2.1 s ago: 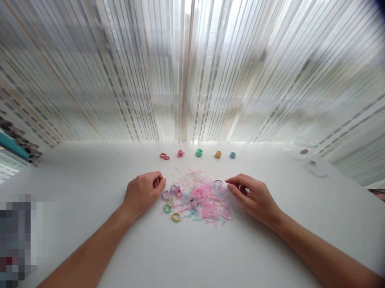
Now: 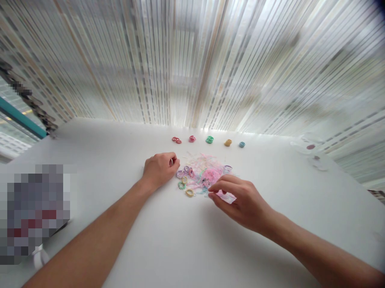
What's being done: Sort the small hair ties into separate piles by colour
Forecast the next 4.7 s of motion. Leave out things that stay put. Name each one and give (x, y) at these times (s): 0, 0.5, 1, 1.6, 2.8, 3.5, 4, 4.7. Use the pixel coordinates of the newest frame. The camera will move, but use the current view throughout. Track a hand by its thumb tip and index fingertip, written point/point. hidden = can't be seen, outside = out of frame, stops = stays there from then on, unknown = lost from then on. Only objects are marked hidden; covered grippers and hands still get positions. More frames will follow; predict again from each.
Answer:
yellow hair tie: (189, 193) (189, 193) (190, 194) (191, 197) (231, 149) (231, 145) (227, 147) (229, 143)
right hand: (213, 193)/(211, 196) (195, 197)/(189, 197) (194, 196)/(192, 199) (197, 199)/(193, 198) (231, 149)/(232, 148) (231, 145)/(231, 144) (230, 149)/(228, 149) (232, 144)/(231, 146)

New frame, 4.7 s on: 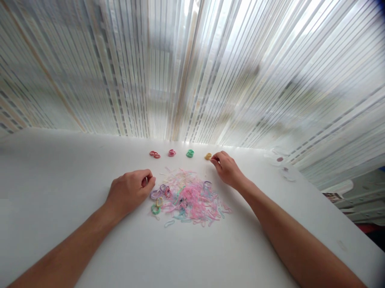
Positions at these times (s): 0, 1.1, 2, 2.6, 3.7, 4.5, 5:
right hand: (213, 159)/(212, 161) (213, 153)/(213, 151) (212, 155)/(211, 149) (214, 152)/(214, 146) (208, 154)/(208, 152) (178, 184)/(176, 185) (164, 208)/(159, 209)

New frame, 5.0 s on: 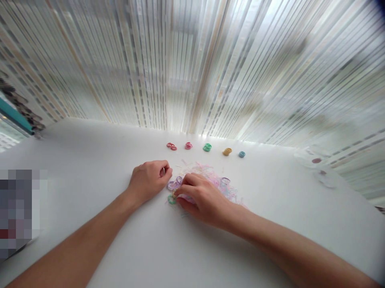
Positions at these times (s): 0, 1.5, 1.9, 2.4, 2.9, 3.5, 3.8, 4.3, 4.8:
yellow hair tie: (174, 194) (186, 181) (189, 174) (190, 167) (231, 138) (230, 145) (230, 145) (229, 148) (230, 148)
right hand: (181, 198)/(176, 199) (184, 179)/(189, 182) (187, 174)/(193, 179) (193, 165)/(190, 169) (230, 140)/(230, 142) (233, 146)/(231, 146) (233, 147)/(230, 147) (232, 149)/(231, 147) (237, 146)/(234, 144)

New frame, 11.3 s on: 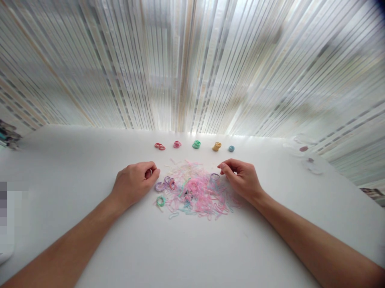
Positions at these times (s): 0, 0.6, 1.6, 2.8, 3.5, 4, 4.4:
right hand: (221, 165)/(219, 171) (215, 175)/(214, 175) (214, 178)/(212, 176) (219, 173)/(216, 175) (194, 209)/(190, 211) (171, 210)/(165, 213) (165, 206)/(161, 210)

